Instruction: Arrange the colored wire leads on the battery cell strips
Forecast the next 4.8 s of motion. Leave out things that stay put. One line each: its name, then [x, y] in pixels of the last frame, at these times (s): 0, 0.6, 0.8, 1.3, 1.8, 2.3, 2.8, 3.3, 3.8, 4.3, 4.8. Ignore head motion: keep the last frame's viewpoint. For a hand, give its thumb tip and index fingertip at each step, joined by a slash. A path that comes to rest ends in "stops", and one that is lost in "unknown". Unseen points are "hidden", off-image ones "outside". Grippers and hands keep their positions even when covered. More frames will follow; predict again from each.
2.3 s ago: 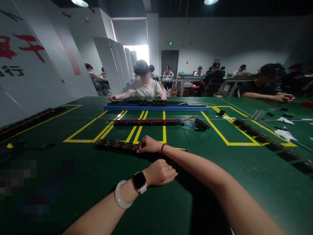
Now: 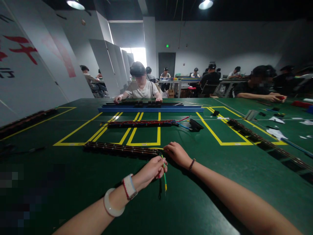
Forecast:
left hand: [167, 158]/[166, 164] [166, 163]/[163, 169] [168, 161]/[166, 170] [165, 156]/[168, 160] [162, 155]/[165, 160] [163, 156]/[167, 162] [166, 158]/[166, 164] [166, 163]/[162, 167] [169, 163]/[165, 172] [164, 156]/[168, 160] [161, 154]/[167, 161]
right hand: [165, 151]/[164, 151] [163, 155]/[163, 150] [163, 160]/[163, 153] [163, 155]/[162, 157] [162, 161]/[163, 159] [164, 156]/[166, 157] [168, 150]/[163, 148] [168, 150]/[163, 148] [161, 157]/[161, 152] [162, 153]/[161, 154] [162, 159]/[163, 158]

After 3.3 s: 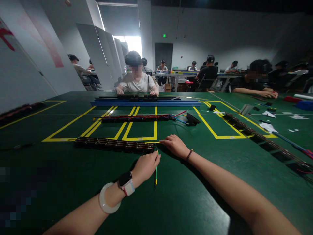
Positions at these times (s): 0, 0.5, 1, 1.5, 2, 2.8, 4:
left hand: [162, 157]/[159, 161] [166, 157]/[161, 166] [160, 150]/[165, 155] [158, 149]/[163, 155] [160, 151]/[162, 155] [163, 152]/[163, 158] [163, 153]/[164, 161]
right hand: [165, 144]/[160, 142] [158, 152]/[158, 147] [159, 148]/[158, 149] [158, 153]/[159, 152] [161, 152]/[163, 154] [162, 144]/[161, 144] [158, 148]/[159, 149]

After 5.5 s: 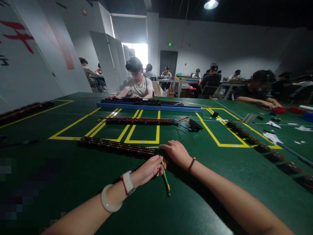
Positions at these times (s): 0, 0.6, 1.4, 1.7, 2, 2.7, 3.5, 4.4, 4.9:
black cell strip with yellow-green leads: [119, 147] [119, 146] [120, 148] [120, 145] [129, 134] [134, 126] stops
black cell strip with multicolored leads: [257, 143] [257, 143] [257, 143] [257, 143] [257, 143] [257, 143] [258, 145] [242, 136] [174, 149]
left hand: [164, 157]/[165, 162] [164, 156]/[163, 165] [169, 170]/[165, 175] [169, 172]/[164, 177] [169, 173]/[164, 177] [170, 173]/[165, 178] [170, 174]/[166, 179] [170, 173]/[164, 178] [170, 180]/[164, 181]
right hand: [165, 150]/[161, 148] [165, 151]/[159, 147] [152, 158]/[153, 147] [151, 151]/[156, 145] [156, 136]/[160, 133] [178, 127]/[179, 122] [266, 154]/[278, 156] [247, 141]/[250, 139] [187, 149]/[186, 147]

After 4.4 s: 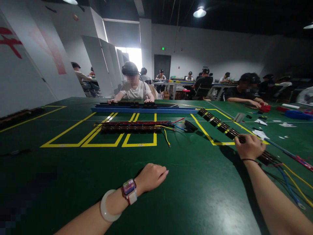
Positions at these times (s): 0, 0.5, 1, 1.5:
black cell strip with multicolored leads: [232, 134] [170, 149] [124, 154] [109, 157]
left hand: [168, 173]/[163, 178] [169, 179]/[163, 181] [170, 190]/[164, 189] [170, 193]/[165, 191]
right hand: [238, 138]/[240, 136] [183, 149]/[183, 147] [142, 152]/[142, 149] [126, 160]/[127, 150]

